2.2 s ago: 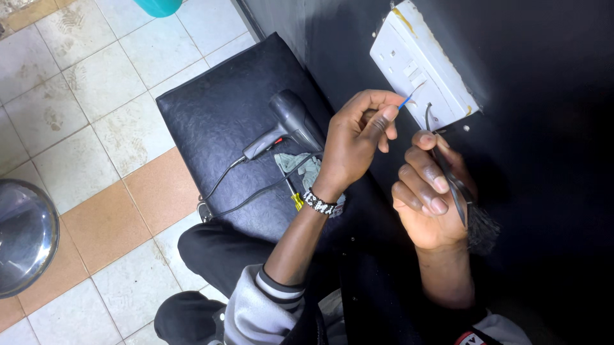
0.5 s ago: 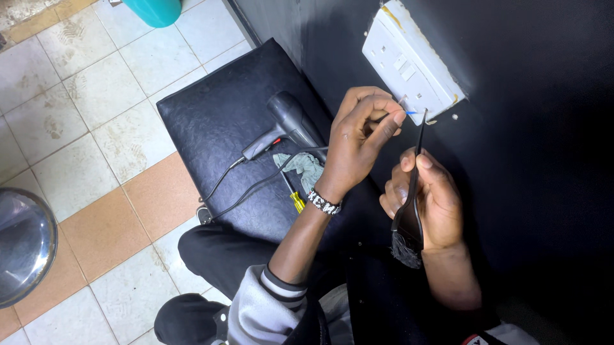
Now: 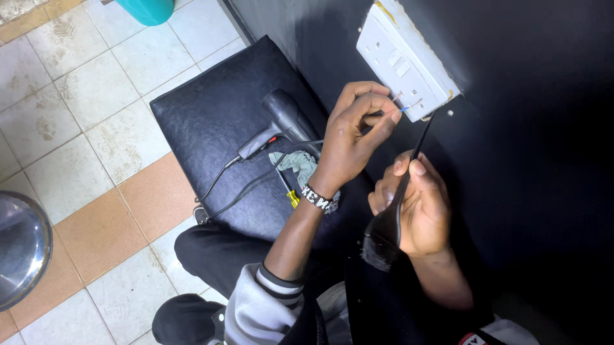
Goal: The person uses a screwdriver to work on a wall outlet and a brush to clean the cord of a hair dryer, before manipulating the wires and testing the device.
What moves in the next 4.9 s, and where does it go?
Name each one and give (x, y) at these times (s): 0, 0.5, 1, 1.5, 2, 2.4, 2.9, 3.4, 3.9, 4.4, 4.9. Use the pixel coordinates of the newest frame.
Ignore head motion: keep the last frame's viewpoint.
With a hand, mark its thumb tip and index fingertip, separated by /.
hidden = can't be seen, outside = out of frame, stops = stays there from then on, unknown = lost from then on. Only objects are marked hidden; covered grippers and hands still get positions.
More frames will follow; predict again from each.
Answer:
black tint brush: (393, 206) (377, 200) (371, 194) (368, 196) (365, 185) (364, 176) (361, 161) (376, 139) (362, 150) (358, 158) (357, 158)
left hand: (396, 116)/(395, 110) (400, 121)/(398, 118) (403, 122)/(398, 122) (401, 119)/(397, 117) (402, 116)/(397, 117) (399, 116)/(398, 112) (399, 122)/(395, 108) (394, 129)/(389, 108) (387, 123)/(389, 110) (394, 127)/(390, 111) (401, 140)/(392, 111)
right hand: (421, 163)/(401, 171) (404, 160)/(388, 169) (403, 155)/(386, 163) (401, 156)/(382, 164) (398, 149)/(381, 156) (396, 141)/(379, 148) (397, 128)/(379, 134) (401, 118)/(387, 115) (392, 123)/(379, 120) (398, 127)/(380, 131) (396, 128)/(380, 130)

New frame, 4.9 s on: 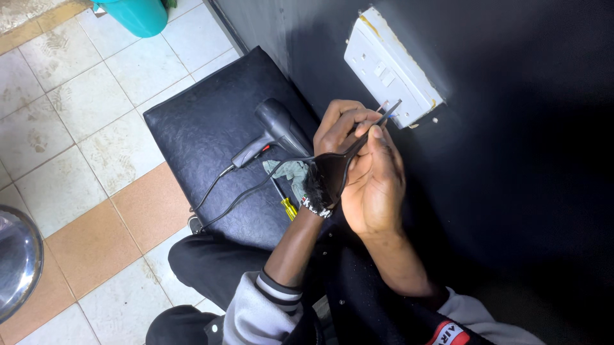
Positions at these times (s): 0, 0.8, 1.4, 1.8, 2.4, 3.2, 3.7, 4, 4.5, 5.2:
black tint brush: (342, 163) (362, 151) (354, 149) (346, 156) (359, 154) (360, 153) (367, 151) (360, 165) (357, 169) (350, 168)
left hand: (384, 144)/(375, 117) (372, 138)/(373, 118) (378, 134)/(373, 118) (377, 137)/(372, 118) (374, 135)/(374, 116) (376, 129)/(372, 111) (373, 127)/(368, 111) (373, 128)/(369, 111) (375, 136)/(379, 114) (382, 137)/(387, 118)
right hand: (379, 133)/(363, 135) (383, 128)/(374, 126) (377, 127)/(368, 121) (377, 127)/(365, 122) (384, 124)/(371, 124) (381, 125)/(369, 122) (382, 125)/(368, 126) (380, 129)/(366, 134) (383, 131)/(371, 135) (397, 128)/(378, 137)

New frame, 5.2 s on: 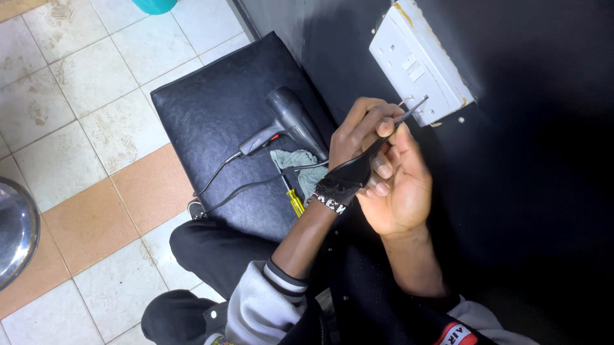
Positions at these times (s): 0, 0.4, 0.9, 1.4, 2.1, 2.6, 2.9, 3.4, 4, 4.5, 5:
black tint brush: (359, 166) (359, 166) (374, 147) (366, 144) (354, 147) (351, 157) (389, 206) (399, 155) (390, 154) (369, 144) (351, 140)
hair dryer power cord with stripped wire ends: (276, 177) (277, 184) (277, 185) (283, 185) (280, 182) (276, 183) (272, 189) (260, 199) (253, 204) (238, 210) (207, 219)
left hand: (390, 135)/(397, 117) (397, 148)/(400, 122) (392, 142)/(390, 117) (387, 135)/(390, 119) (388, 136)/(381, 110) (392, 131)/(386, 116) (358, 123)/(353, 116) (349, 152)/(339, 145) (344, 157)/(335, 150) (318, 162)/(311, 157) (271, 175)/(259, 164)
right hand: (408, 127)/(389, 136) (414, 128)/(394, 139) (406, 126)/(393, 124) (406, 125)/(394, 120) (401, 123)/(383, 125) (393, 120)/(376, 127) (397, 151)/(385, 172) (367, 148)/(372, 129) (360, 148)/(357, 138) (339, 144)/(338, 142) (322, 140)/(316, 120)

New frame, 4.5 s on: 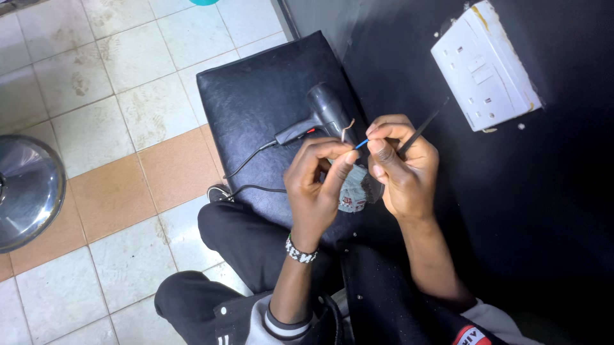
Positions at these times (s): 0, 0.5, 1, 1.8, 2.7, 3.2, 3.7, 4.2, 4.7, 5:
black tint brush: (407, 146) (391, 138) (351, 141) (343, 145) (346, 146) (344, 142) (362, 129) (353, 147) (355, 153) (357, 150)
hair dryer power cord with stripped wire ends: (269, 189) (238, 193) (227, 191) (220, 189) (224, 188) (225, 187) (227, 190) (225, 192) (230, 192) (231, 190)
left hand: (354, 155)/(347, 149) (305, 161)/(295, 149) (303, 159)/(298, 147) (291, 164)/(294, 152) (299, 164)/(299, 153) (301, 162)/(298, 144) (304, 164)/(307, 156) (299, 164)/(299, 154) (298, 164)/(307, 163) (300, 163)/(308, 159)
right hand: (376, 141)/(376, 139) (363, 134)/(359, 114) (318, 142)/(314, 133) (313, 149)/(306, 136) (318, 153)/(304, 131) (315, 148)/(312, 145) (340, 127)/(324, 119) (330, 150)/(323, 140) (332, 162)/(324, 147) (334, 154)/(326, 153)

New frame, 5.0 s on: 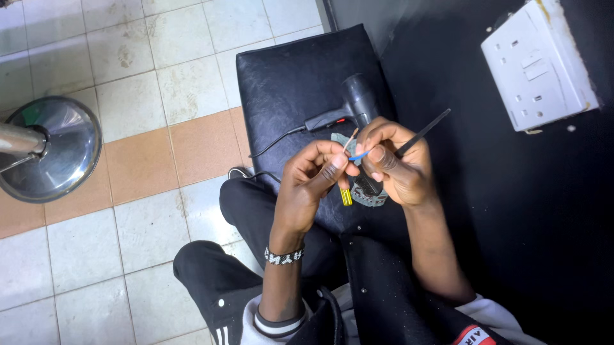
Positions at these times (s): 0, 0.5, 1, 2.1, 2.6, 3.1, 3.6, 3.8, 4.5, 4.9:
black tint brush: (402, 150) (480, 168) (436, 176) (455, 106) (490, 95) (452, 100) (444, 94) (442, 94) (436, 116) (428, 143)
hair dryer power cord with stripped wire ends: (269, 173) (296, 159) (326, 152) (329, 155) (325, 160) (324, 161) (324, 162) (323, 163) (324, 161) (328, 161)
left hand: (340, 156)/(348, 153) (393, 97)/(396, 99) (465, 99)/(466, 99) (457, 120)/(461, 103) (458, 125)/(462, 119) (444, 134)/(443, 122) (436, 145)/(438, 120) (439, 138)/(440, 119) (454, 138)/(456, 125) (460, 149)/(466, 127)
right hand: (377, 151)/(369, 149) (553, 134)/(503, 133) (490, 132)/(453, 146) (516, 86)/(487, 90) (523, 89)/(509, 81) (524, 84)/(490, 87) (516, 83)/(482, 81) (510, 84)/(480, 83) (511, 96)/(474, 100) (492, 108)/(466, 116)

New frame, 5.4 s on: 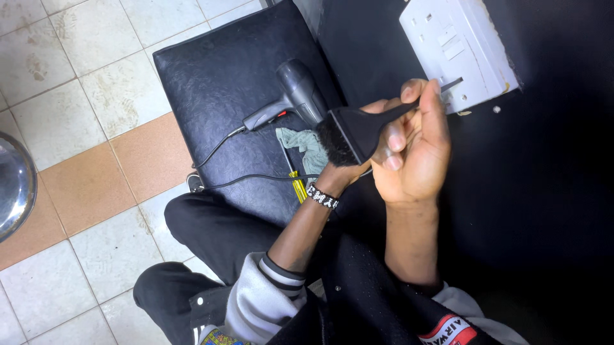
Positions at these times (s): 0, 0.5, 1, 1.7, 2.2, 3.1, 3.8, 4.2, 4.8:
black tint brush: (369, 127) (400, 95) (382, 83) (414, 152) (410, 170) (469, 184) (389, 143) (407, 113) (567, 71)
hair dryer power cord with stripped wire ends: (273, 177) (272, 176) (274, 175) (275, 174) (275, 174) (279, 175) (282, 174) stops
left hand: (402, 132)/(405, 116) (403, 131)/(405, 123) (403, 125)/(400, 119) (401, 115)/(411, 109) (409, 109)/(411, 107) (406, 111)/(411, 108) (405, 110)/(412, 108) (399, 116)/(407, 106) (411, 110)/(414, 111)
right hand: (441, 88)/(410, 103) (446, 77)/(426, 93) (458, 68)/(427, 79) (466, 88)/(435, 110) (447, 126)/(463, 92) (419, 115)/(430, 95) (376, 118)/(433, 71) (409, 87)/(460, 42) (515, 61)/(517, 54)

